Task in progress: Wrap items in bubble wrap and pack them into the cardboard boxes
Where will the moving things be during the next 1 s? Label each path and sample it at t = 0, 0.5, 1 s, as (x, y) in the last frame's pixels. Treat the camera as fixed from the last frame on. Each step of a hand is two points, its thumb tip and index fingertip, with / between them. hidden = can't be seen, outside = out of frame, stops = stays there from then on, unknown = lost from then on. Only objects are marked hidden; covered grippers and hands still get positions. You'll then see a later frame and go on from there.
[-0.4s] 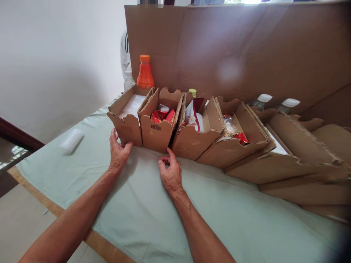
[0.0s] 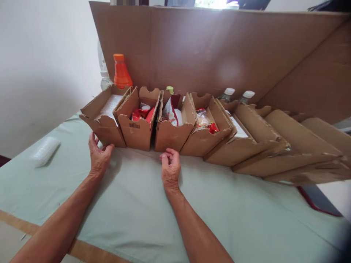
right hand: (165, 154)/(166, 149) (172, 154)/(180, 146) (192, 158)/(199, 152)

